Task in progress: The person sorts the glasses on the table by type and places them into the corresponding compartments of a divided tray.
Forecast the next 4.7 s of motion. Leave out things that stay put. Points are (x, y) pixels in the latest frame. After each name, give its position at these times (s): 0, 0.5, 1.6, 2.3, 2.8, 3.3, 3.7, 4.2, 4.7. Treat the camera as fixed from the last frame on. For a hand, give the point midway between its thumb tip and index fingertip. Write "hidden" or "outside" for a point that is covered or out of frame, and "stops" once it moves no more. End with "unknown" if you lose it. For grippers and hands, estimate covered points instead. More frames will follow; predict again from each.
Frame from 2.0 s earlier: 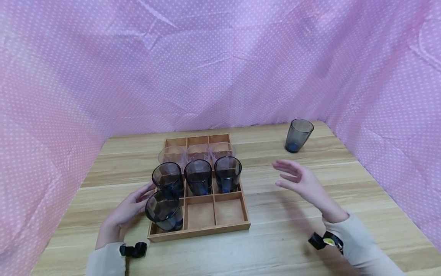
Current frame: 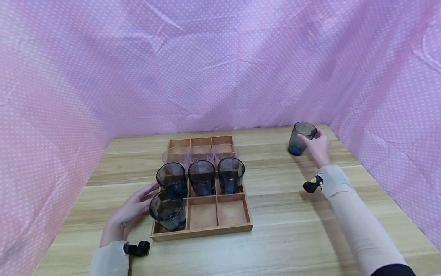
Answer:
smoky gray drinking glass: (301, 138) (303, 144) (284, 173) (240, 188) (207, 196) (205, 200) (204, 202) (203, 205) (201, 206)
right hand: (307, 130) (309, 136) (291, 168) (245, 181) (212, 189) (207, 193) (207, 196) (204, 200) (203, 202)

